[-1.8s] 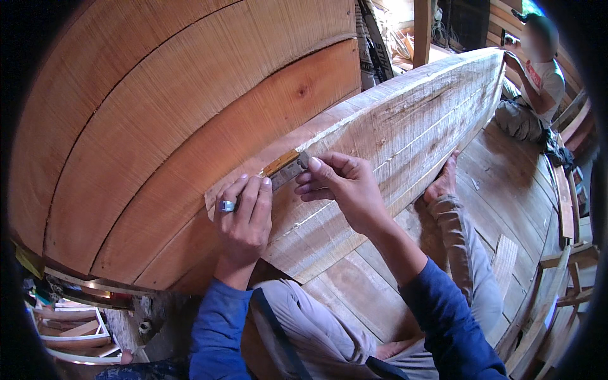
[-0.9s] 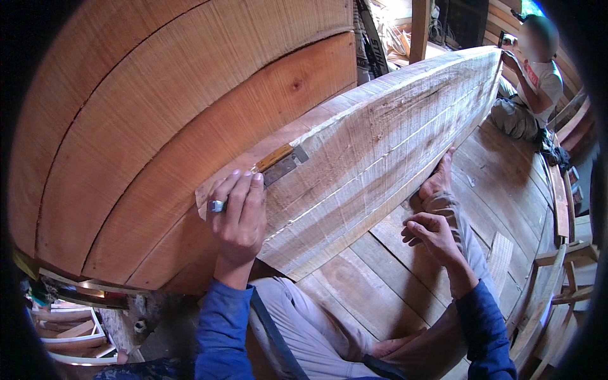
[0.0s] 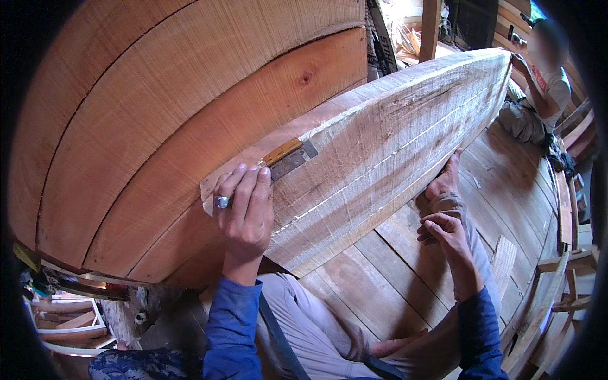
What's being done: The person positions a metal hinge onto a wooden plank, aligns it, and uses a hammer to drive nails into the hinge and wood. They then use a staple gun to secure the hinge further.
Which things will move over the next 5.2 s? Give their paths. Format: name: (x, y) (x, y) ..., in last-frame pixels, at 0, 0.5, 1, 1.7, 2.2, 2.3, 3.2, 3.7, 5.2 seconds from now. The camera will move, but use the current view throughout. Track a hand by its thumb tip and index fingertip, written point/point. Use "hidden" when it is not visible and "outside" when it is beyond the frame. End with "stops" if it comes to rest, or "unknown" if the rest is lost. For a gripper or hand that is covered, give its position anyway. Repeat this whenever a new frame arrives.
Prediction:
right hand: (428, 221)/(422, 223) (421, 226)/(415, 228) (314, 178)/(302, 189) (292, 161)/(284, 178) (307, 188)/(299, 207) (343, 202)/(335, 220) (451, 236)/(461, 209) (456, 238)/(465, 213) (451, 235)/(460, 213)

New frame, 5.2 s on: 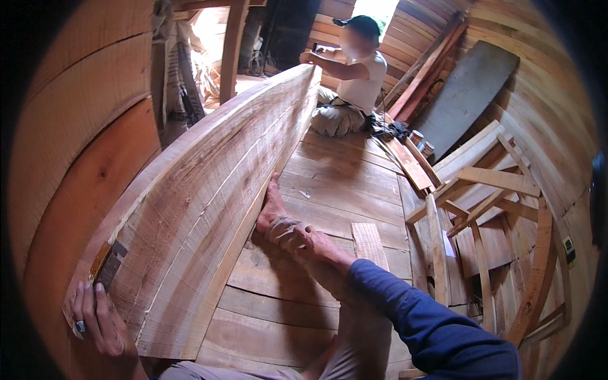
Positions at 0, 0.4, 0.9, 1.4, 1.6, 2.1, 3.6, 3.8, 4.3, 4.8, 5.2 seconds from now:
right hand: (300, 251)/(298, 228) (287, 252)/(285, 231) (290, 249)/(290, 229) (288, 246)/(286, 230) (290, 246)/(287, 230) (291, 250)/(290, 229) (312, 202)/(309, 201) (323, 183)/(320, 182) (327, 162)/(323, 162) (327, 155)/(323, 154) (332, 144)/(330, 141)

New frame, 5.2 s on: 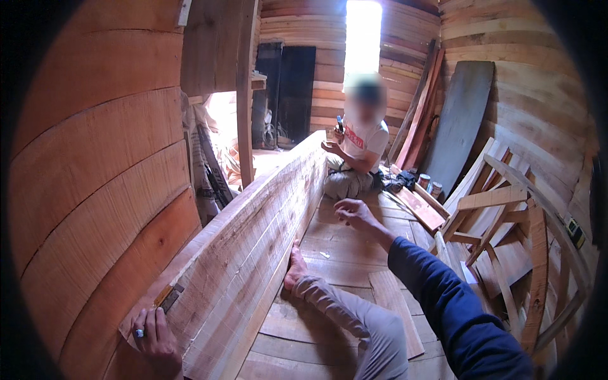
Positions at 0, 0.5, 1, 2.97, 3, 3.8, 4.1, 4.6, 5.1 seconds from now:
flat grey slotted metal blade: (169, 301) (159, 303) (144, 310) (172, 301) stops
wooden-handled hammer: (339, 130) (339, 130) (339, 130) (227, 330) (222, 330) (205, 322) (202, 320) (213, 321) (219, 328)
left hand: (158, 319)/(156, 311) (149, 321)/(145, 313) (137, 327)/(133, 317) (164, 319)/(162, 309) stops
right hand: (336, 210)/(334, 208) (351, 210)/(351, 197) (362, 233)/(356, 226) (223, 339)/(218, 324) (220, 341)/(214, 326) (200, 349)/(199, 339) (201, 343)/(201, 341) (205, 341)/(205, 341) (209, 346)/(210, 351)

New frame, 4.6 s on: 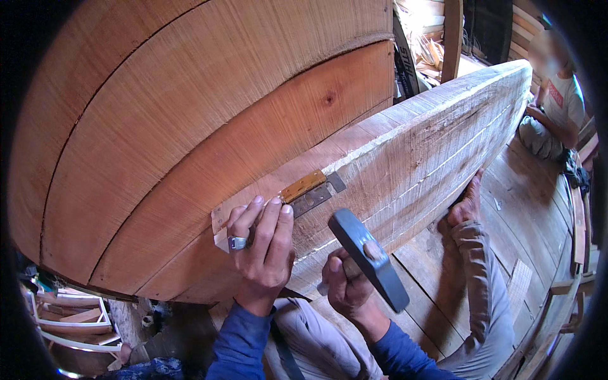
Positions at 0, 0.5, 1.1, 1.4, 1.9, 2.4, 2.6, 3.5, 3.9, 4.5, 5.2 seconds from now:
wooden-handled hammer: (363, 263) (370, 283) (352, 250) (362, 265) (345, 251) (346, 250) (344, 248) (383, 300) (376, 278) (382, 301) (355, 247)
right hand: (327, 257)/(328, 256) (329, 270)/(327, 274) (325, 258)/(328, 256) (323, 255)/(327, 244) (326, 253)/(324, 262) (329, 254)/(325, 258) (324, 256)/(323, 251) (331, 296)/(341, 282) (331, 282)/(336, 270) (324, 272)/(328, 265) (327, 255)/(331, 263)

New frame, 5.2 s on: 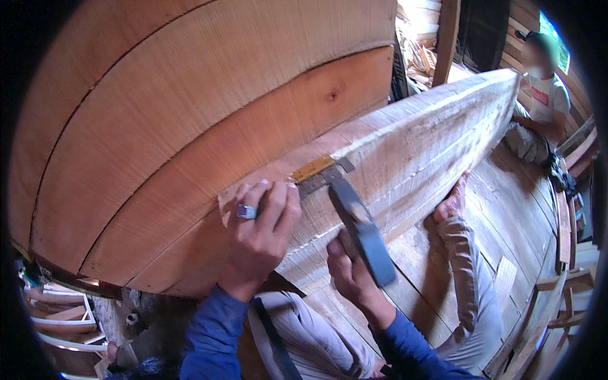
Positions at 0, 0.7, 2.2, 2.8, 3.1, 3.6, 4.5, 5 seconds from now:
flat grey slotted metal blade: (317, 180) (319, 177) (323, 176) (332, 176) (322, 172) (324, 179) (336, 174) (326, 174)
wooden-handled hammer: (358, 235) (356, 236) (360, 229) (395, 273) (362, 220) (373, 232) (407, 272) (387, 254)
left hand: (289, 206)/(291, 190) (292, 205)/(291, 187) (294, 205)/(294, 187) (302, 203)/(303, 182) (295, 202)/(296, 182) (299, 207)/(299, 186) (307, 201)/(306, 179) (298, 201)/(299, 180)
right hand: (332, 241)/(333, 251) (329, 248)/(330, 254) (329, 239)/(330, 245) (351, 255)/(351, 259) (335, 228)/(338, 241) (347, 241)/(346, 254) (360, 249)/(356, 256) (343, 241)/(344, 249)

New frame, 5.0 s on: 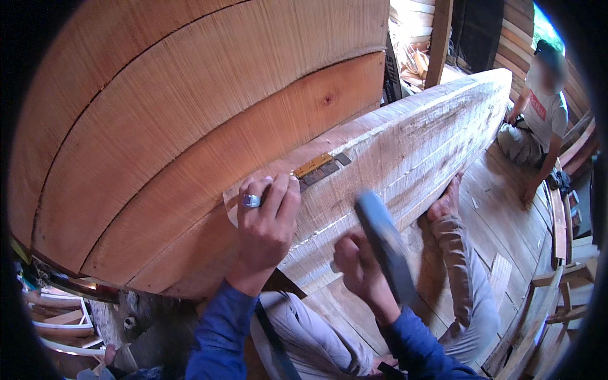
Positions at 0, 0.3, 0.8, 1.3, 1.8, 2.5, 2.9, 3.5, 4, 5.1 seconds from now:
flat grey slotted metal blade: (317, 174) (315, 174) (317, 174) (313, 175) (313, 174) (310, 166) (314, 165) (297, 234) (340, 272) (370, 166)
wooden-handled hammer: (377, 249) (357, 213) (365, 220) (364, 213) (362, 211) (403, 235) (397, 236) (392, 276) (376, 297) (376, 297)
left hand: (291, 199)/(292, 180) (297, 197)/(292, 180) (304, 192)/(292, 187) (303, 188)/(289, 187) (305, 185)/(290, 189) (308, 172)/(282, 182) (308, 172)/(288, 181) (281, 249)/(270, 243) (326, 283)/(321, 278) (331, 162)/(318, 152)
right hand: (334, 237)/(336, 246) (335, 227)/(338, 239) (344, 233)/(343, 243) (343, 224)/(342, 232) (342, 223)/(344, 232) (392, 236)/(387, 241) (385, 238)/(380, 242) (387, 278)/(396, 276) (365, 280)/(369, 247) (372, 159)/(367, 173)

